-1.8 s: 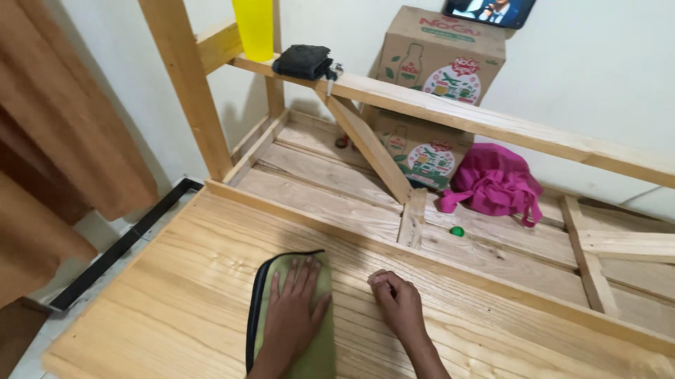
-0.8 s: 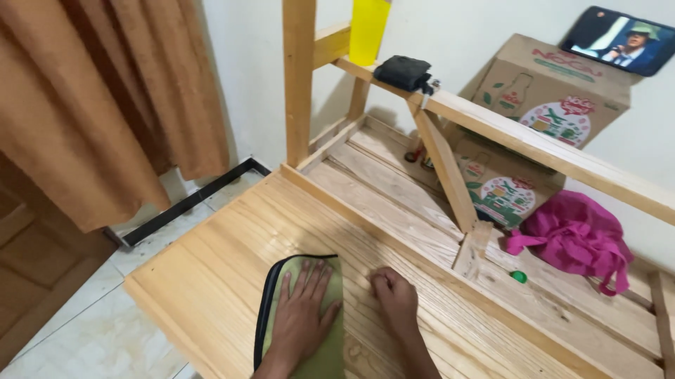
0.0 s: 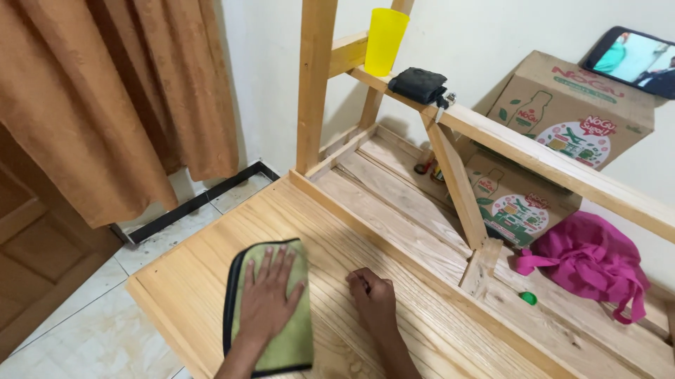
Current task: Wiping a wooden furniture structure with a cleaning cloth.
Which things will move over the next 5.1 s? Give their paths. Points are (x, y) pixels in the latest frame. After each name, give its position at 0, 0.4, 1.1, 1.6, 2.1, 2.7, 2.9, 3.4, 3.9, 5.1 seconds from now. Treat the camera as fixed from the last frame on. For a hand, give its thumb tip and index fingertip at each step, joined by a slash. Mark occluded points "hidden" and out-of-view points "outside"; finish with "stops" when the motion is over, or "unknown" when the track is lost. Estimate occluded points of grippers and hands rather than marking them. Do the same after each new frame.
green cleaning cloth with black trim: (269, 307) (270, 317) (286, 277) (371, 342) (374, 333) (429, 365) (412, 349) (437, 378) outside outside
left hand: (303, 282)/(289, 250) (307, 293)/(293, 261) (318, 258)/(307, 229) (403, 318)/(399, 284) (357, 261)/(357, 250) (362, 265)/(358, 241) (361, 267)/(358, 242) (373, 285)/(373, 257) (389, 297)/(389, 290) (399, 313)/(401, 309)
right hand: (352, 275)/(349, 281) (349, 277)/(348, 275) (372, 303)/(364, 303) (417, 330)/(412, 323) (354, 302)/(370, 276) (397, 340)/(413, 306) (387, 318)/(405, 289) (403, 351)/(419, 316) (407, 377)/(422, 334) outside/(433, 343)

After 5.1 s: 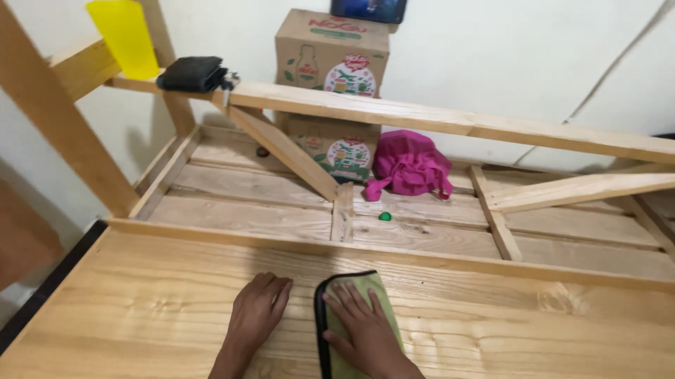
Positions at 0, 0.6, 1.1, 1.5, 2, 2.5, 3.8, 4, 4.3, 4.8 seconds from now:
green cleaning cloth with black trim: (359, 334) (371, 343) (376, 329) (437, 348) (383, 340) (439, 331) (431, 334) (404, 333) (427, 344) (393, 340)
left hand: (288, 287)/(289, 282) (294, 286)/(296, 280) (311, 285)/(310, 280) (322, 266)/(314, 270) (323, 270)/(315, 276) (323, 270)/(317, 275) (346, 286)/(341, 287) stops
right hand: (326, 335)/(328, 293) (339, 347)/(344, 307) (348, 314)/(359, 279) (402, 343)/(408, 304) (348, 347)/(354, 306) (413, 303)/(425, 274) (403, 310)/(413, 281) (375, 318)/(384, 284) (395, 341)/(397, 301) (358, 342)/(364, 303)

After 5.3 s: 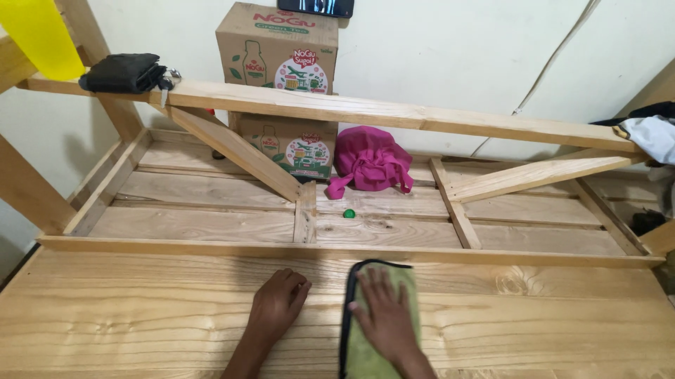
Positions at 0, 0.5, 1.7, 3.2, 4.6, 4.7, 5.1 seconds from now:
green cleaning cloth with black trim: (381, 324) (399, 336) (370, 330) (352, 324) (404, 335) (408, 333) (385, 331)
left hand: (308, 286)/(303, 287) (308, 289)/(304, 289) (308, 290)/(304, 289) (320, 309)/(322, 293) (320, 302)/(319, 285) stops
right hand: (351, 305)/(362, 272) (368, 333)/(373, 295) (340, 315)/(353, 281) (400, 302)/(401, 294) (385, 311)/(405, 309) (396, 305)/(411, 297) (354, 321)/(358, 288)

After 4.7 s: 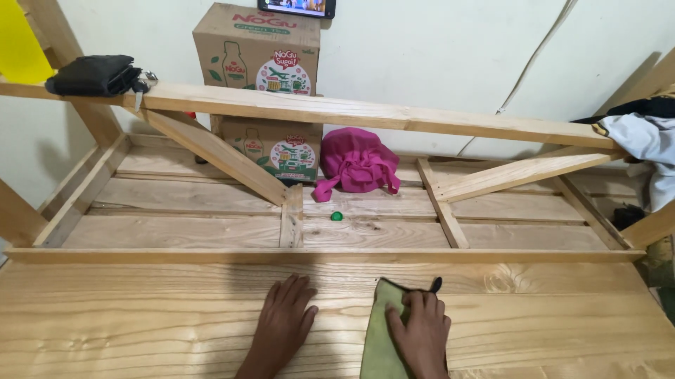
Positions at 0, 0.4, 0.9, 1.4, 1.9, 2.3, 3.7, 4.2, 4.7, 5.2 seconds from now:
green cleaning cloth with black trim: (403, 337) (380, 336) (372, 334) (386, 324) (411, 334) (381, 338) (453, 330) (381, 324) (339, 324) (335, 323)
left hand: (314, 309)/(312, 291) (318, 311)/(313, 288) (308, 302)/(298, 277) (311, 302)/(299, 276) (311, 304)/(299, 276) (310, 303)/(298, 276) (305, 298)/(298, 279) (294, 290)/(290, 274) (312, 303)/(310, 285) (368, 310)/(350, 279)
right hand: (390, 309)/(406, 301) (349, 327)/(352, 293) (337, 327)/(343, 290) (354, 305)/(362, 273) (379, 316)/(386, 282) (346, 326)/(353, 290) (425, 302)/(436, 274) (349, 300)/(355, 268) (393, 274)/(393, 261) (406, 287)/(397, 284)

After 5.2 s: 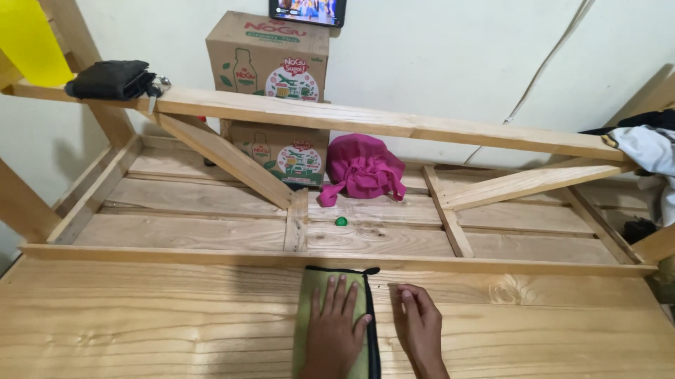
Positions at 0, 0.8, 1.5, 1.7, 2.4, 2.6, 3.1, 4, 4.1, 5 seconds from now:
green cleaning cloth with black trim: (336, 327) (138, 367) (260, 334) (337, 332) (414, 343) (467, 351) (423, 331) (483, 347) (483, 355) (525, 352)
left hand: (369, 315)/(352, 283) (170, 327)/(152, 299) (296, 310)/(281, 280) (368, 314)/(354, 284) (356, 309)/(351, 288) (356, 312)/(351, 288) (333, 291)/(337, 284) (334, 308)/(334, 293) (337, 309)/(338, 292) (457, 339)/(448, 306)
right hand: (407, 293)/(399, 291) (284, 301)/(277, 303) (387, 299)/(377, 297) (420, 305)/(410, 301) (382, 326)/(395, 294) (435, 330)/(452, 299) (389, 311)/(397, 280) (449, 328)/(462, 299) (450, 338)/(462, 307) (491, 320)/(504, 295)

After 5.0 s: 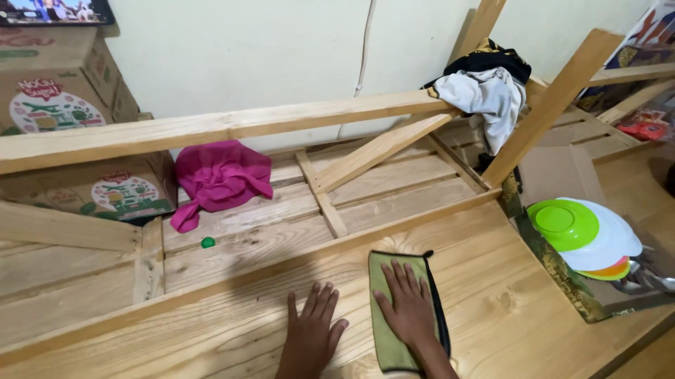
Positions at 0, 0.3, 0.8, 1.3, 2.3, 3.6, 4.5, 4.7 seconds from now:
green cleaning cloth with black trim: (407, 311) (408, 317) (403, 308) (376, 311) (214, 356) outside outside outside
left hand: (346, 323)/(335, 293) (343, 315)/(334, 293) (350, 317)/(330, 286) (310, 331)/(293, 299) outside outside outside outside
right hand: (376, 292)/(385, 263) (377, 301)/(388, 272) (370, 292)/(383, 264) (346, 303)/(356, 270) (173, 363)/(182, 319) outside/(2, 371) (84, 348)/(73, 364) (120, 341)/(108, 354)

